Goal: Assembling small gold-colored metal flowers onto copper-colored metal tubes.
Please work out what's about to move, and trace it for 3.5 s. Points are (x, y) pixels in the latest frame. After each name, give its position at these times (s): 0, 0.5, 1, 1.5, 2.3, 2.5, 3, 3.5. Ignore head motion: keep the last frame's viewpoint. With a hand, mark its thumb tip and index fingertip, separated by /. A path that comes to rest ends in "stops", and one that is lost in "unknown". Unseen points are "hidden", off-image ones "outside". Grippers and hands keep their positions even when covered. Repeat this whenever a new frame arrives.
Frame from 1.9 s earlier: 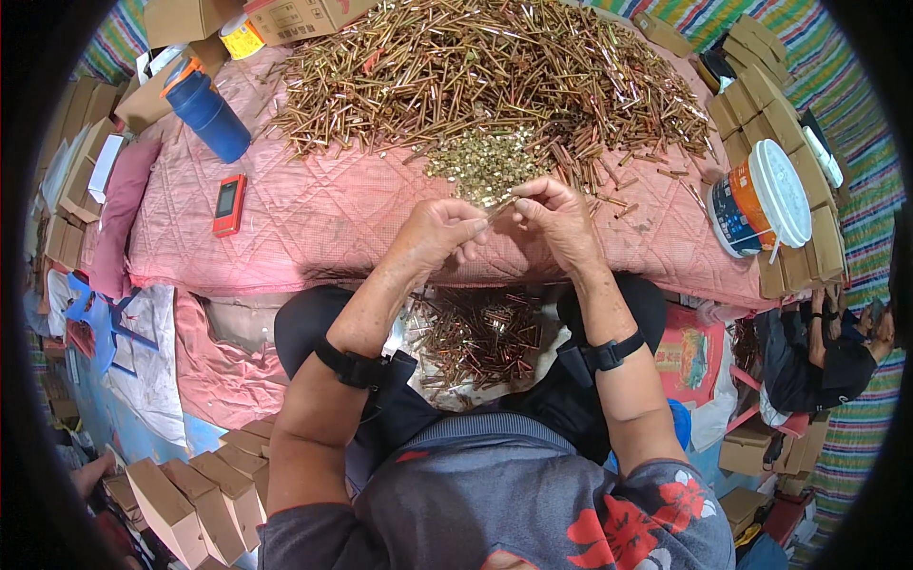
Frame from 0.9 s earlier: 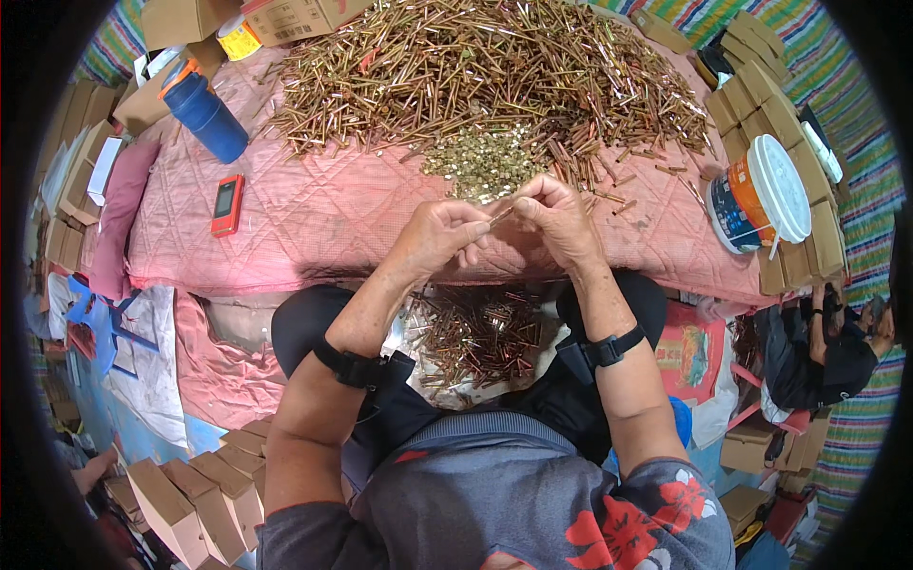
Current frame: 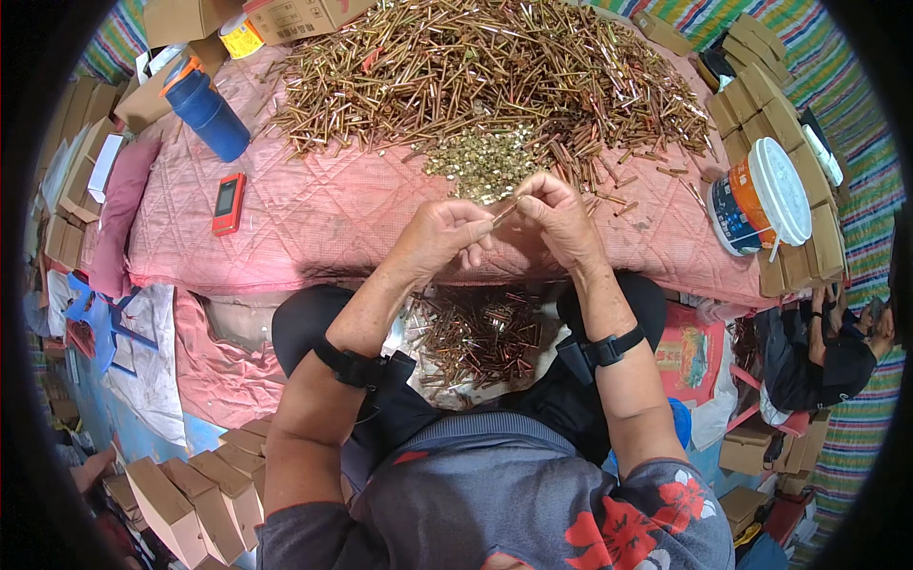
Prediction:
left hand: (491, 224)/(493, 228) (495, 226)/(496, 230) (488, 227)/(491, 233) (484, 214)/(489, 222) (483, 214)/(480, 195) (432, 177)/(426, 165) (440, 132)/(423, 115) (434, 151)/(421, 139)
right hand: (520, 198)/(522, 200) (513, 200)/(516, 203) (516, 203)/(518, 210) (612, 196)/(610, 191) (532, 211)/(537, 204) (544, 204)/(546, 200) (541, 199)/(542, 199) (536, 207)/(536, 203)

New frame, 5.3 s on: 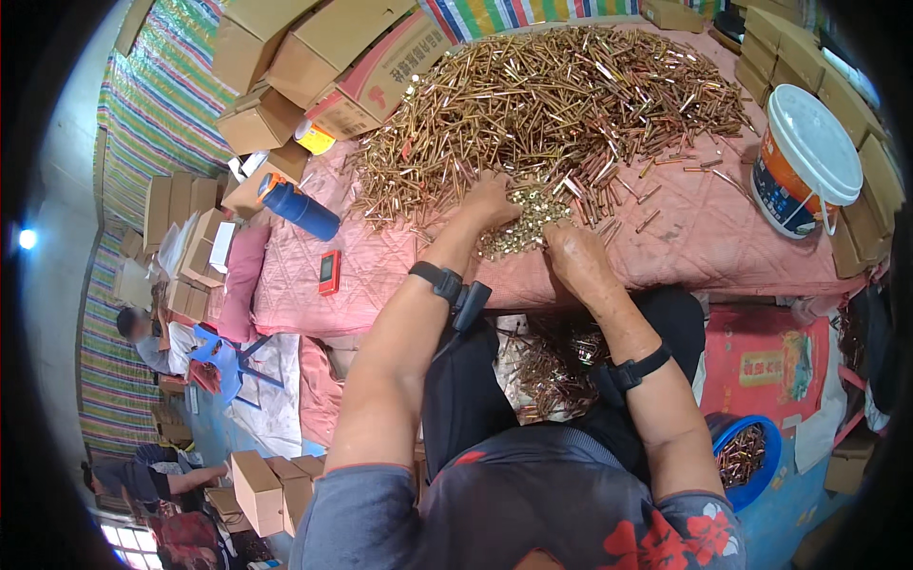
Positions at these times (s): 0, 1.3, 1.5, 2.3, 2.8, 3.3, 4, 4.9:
left hand: (518, 209)/(507, 181) (451, 218)/(449, 201) (496, 202)/(511, 186) (515, 202)/(510, 190) (498, 207)/(510, 188) (443, 204)/(434, 202) (424, 235)/(430, 225) (406, 217)/(406, 214)
right hand: (559, 244)/(557, 241) (558, 245)/(555, 241) (553, 246)/(550, 243) (550, 236)/(552, 232) (549, 243)/(539, 229) (560, 244)/(558, 238) (556, 241)/(553, 237) (553, 243)/(551, 237)

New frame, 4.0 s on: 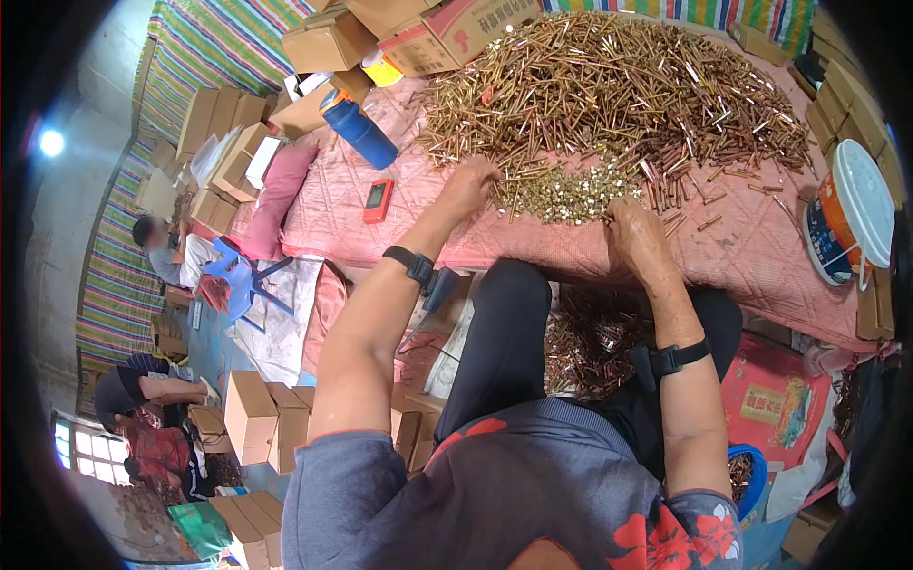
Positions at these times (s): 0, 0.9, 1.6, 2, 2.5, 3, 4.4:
left hand: (488, 184)/(497, 175) (475, 161)/(475, 158) (418, 163)/(423, 162) (442, 184)/(439, 191) (437, 194)/(440, 183) (470, 188)/(466, 189) (480, 177)/(484, 171)

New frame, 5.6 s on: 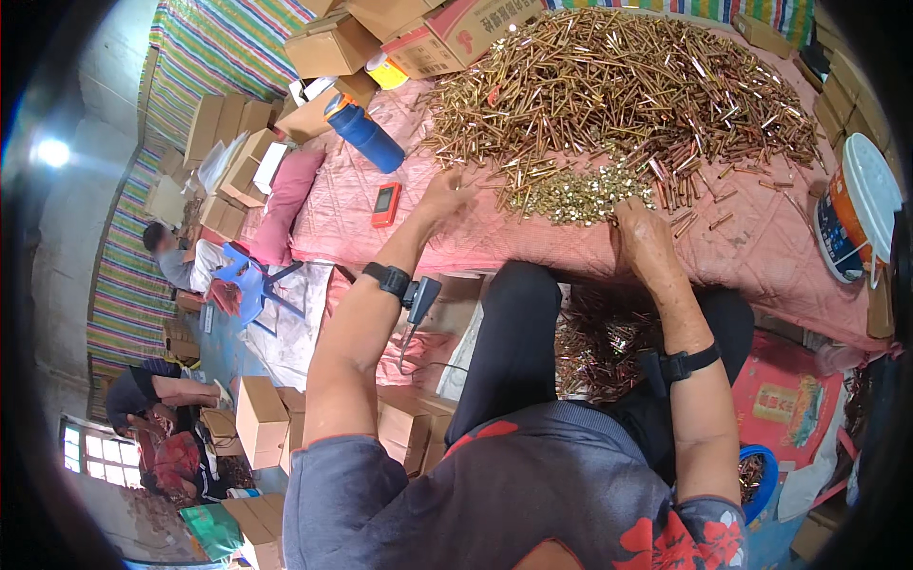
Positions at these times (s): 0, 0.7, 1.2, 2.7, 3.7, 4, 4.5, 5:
bunch of thin brass tubes: (456, 181) (447, 178) hidden (471, 182) (461, 190) (466, 188) (475, 185) hidden
left hand: (478, 185)/(473, 192) (466, 185)/(466, 190) (489, 194)/(498, 177) (487, 190)/(491, 181) (467, 163)/(476, 165) (512, 178)/(507, 179) (487, 161)/(495, 170) (511, 192)/(521, 182)

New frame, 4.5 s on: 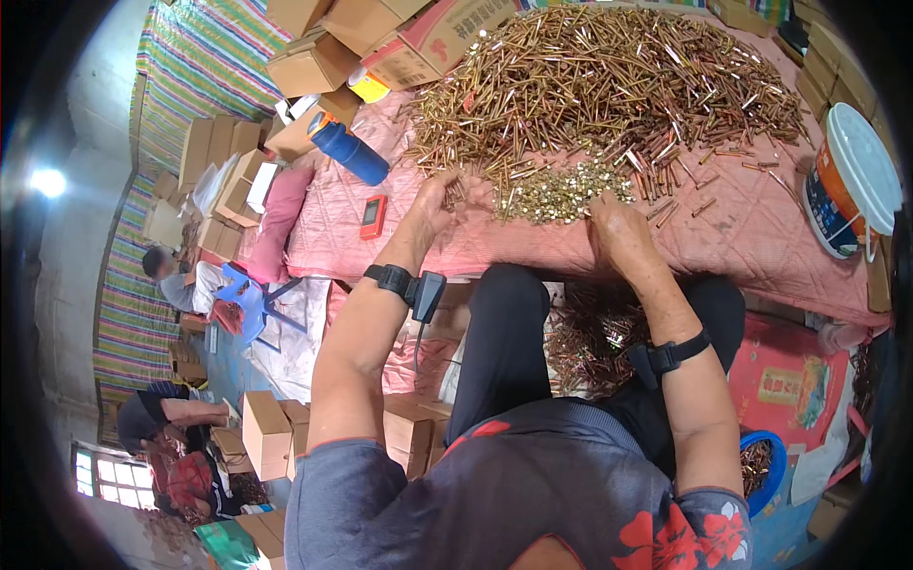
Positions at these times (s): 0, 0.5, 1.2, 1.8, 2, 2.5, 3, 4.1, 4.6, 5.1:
bunch of thin brass tubes: (454, 192) hidden hidden (475, 178) (463, 185) (435, 204) (457, 190) (289, 447) (418, 299) (469, 243)
left hand: (463, 168)/(472, 176) (490, 196)/(499, 186) (494, 215)/(511, 203) (484, 187)/(479, 181) (490, 193)/(484, 183) (450, 206)/(449, 211) (473, 199)/(475, 209) (333, 471)/(380, 547) (185, 493)/(202, 509) (493, 265)/(502, 268)

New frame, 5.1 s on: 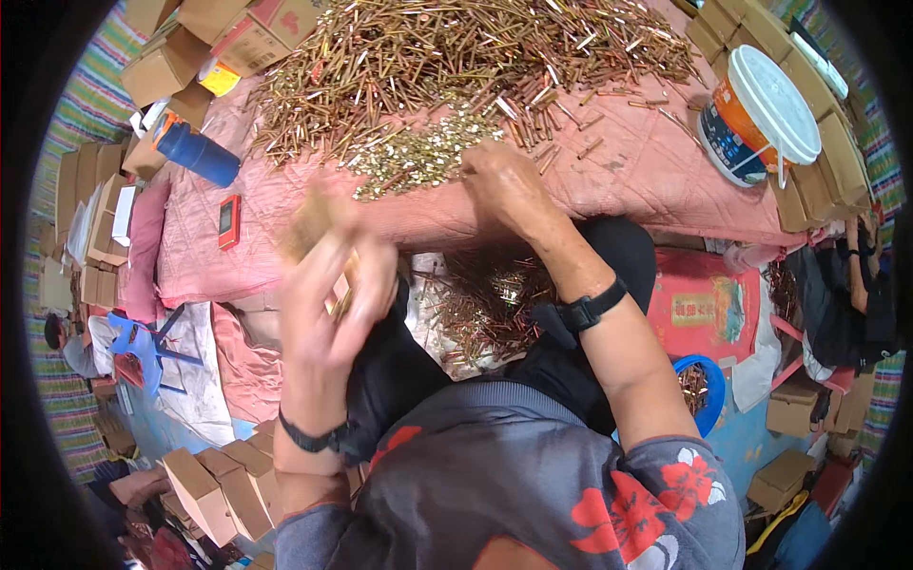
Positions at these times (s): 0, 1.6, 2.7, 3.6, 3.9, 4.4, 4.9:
bunch of thin brass tubes: (317, 231) (427, 185) (410, 191) (411, 196) stops
copper-colored metal tube: hidden (456, 173) (452, 178) (453, 190) (455, 191) (454, 194) (452, 198)
left hand: (351, 252)/(362, 254) (450, 199)/(452, 191) (438, 195)/(437, 189) (439, 209)/(442, 206) (444, 209)/(444, 204) (441, 208)/(446, 201) (441, 215)/(440, 209)
right hand: (475, 176)/(476, 170) (457, 175)/(456, 177) (472, 167)/(466, 159) (467, 184)/(462, 178) (471, 181)/(466, 177) (470, 180)/(469, 177) (470, 186)/(469, 186)

